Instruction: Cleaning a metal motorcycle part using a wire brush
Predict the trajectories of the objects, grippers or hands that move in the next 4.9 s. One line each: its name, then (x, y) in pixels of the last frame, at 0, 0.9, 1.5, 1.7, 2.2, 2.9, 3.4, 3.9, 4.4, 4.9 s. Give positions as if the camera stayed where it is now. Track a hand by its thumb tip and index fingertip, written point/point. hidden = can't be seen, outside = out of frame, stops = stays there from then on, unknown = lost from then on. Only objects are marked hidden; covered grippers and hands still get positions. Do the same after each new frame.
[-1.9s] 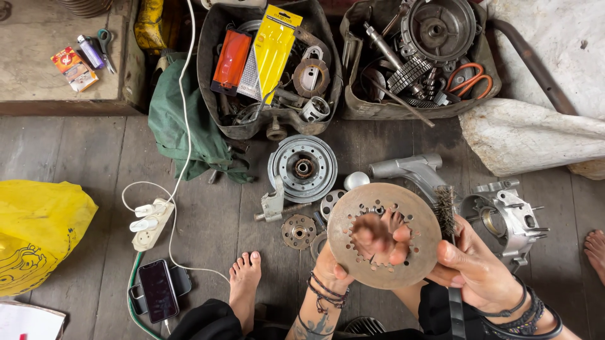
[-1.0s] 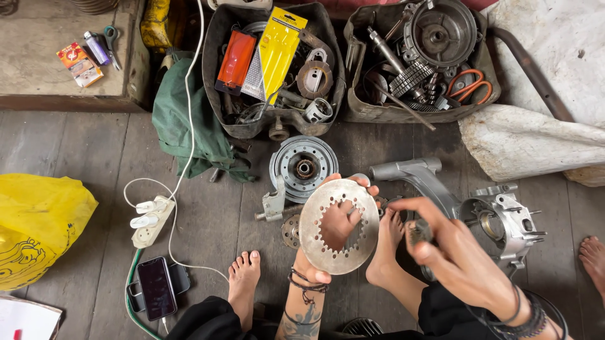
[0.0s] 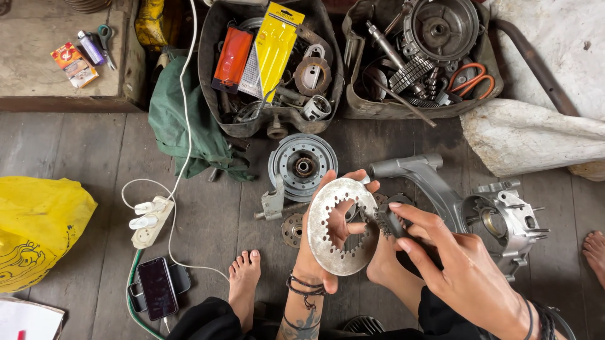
round metal clutch plate with inner teeth: (343, 227) (347, 221) (367, 236) (376, 242) (384, 244) (396, 224) (409, 156) (384, 250) (323, 192) (314, 178)
black-handled wire brush: (405, 236) (378, 262) (394, 261) (423, 235) (408, 252) (495, 191) (529, 242) (427, 266) (382, 195) (335, 225)
left hand: (325, 291)/(332, 173) (341, 285)/(337, 173) (342, 289)/(377, 183) (355, 289)/(388, 195) (374, 291)/(402, 197) (325, 256)/(439, 166) (350, 106)/(467, 100) (353, 248)/(426, 164) (296, 169)/(355, 141) (284, 157)/(345, 132)
right hand: (406, 246)/(399, 207) (387, 278)/(371, 244) (392, 270)/(387, 234) (411, 241)/(416, 217) (397, 252)/(398, 233) (507, 198)/(501, 167) (540, 247)/(553, 209) (429, 277)/(475, 222) (390, 199)/(393, 198) (340, 220)/(347, 219)

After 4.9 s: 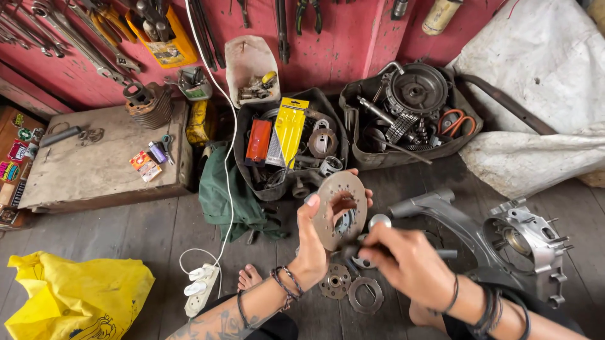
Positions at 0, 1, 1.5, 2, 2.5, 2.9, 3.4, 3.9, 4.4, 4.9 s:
round metal clutch plate with inner teeth: (340, 211) (341, 212) (351, 211) (366, 212) (376, 224) (374, 217) (352, 204) (357, 207) (366, 215) (348, 202)
black-handled wire brush: (364, 249) (387, 235) (365, 237) (375, 249) (385, 244) (381, 241) (369, 246) (372, 240) (371, 244) (367, 247)
left hand: (318, 197)/(356, 177) (319, 196)/(359, 177) (337, 201)/(359, 177) (356, 214)/(375, 174) (368, 264)/(385, 175) (370, 249)/(384, 173) (354, 226)/(355, 161) (363, 233)/(362, 168) (359, 229)/(372, 177) (323, 201)/(362, 164)
right hand: (367, 244)/(372, 243) (372, 234)/(380, 234) (367, 241)/(380, 246) (380, 243)/(390, 247) (390, 241)/(399, 250) (389, 240)/(397, 247) (375, 246)/(386, 258) (377, 239)/(390, 254) (377, 245)/(392, 254) (368, 250)/(381, 253)

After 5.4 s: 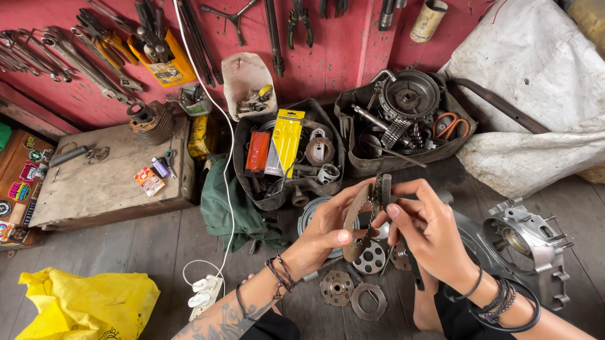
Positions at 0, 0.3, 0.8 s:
left hand: (350, 233)/(375, 181) (370, 248)/(376, 189) (366, 256)/(374, 194)
right hand: (391, 209)/(395, 199) (388, 225)/(387, 192) (388, 221)/(384, 191)

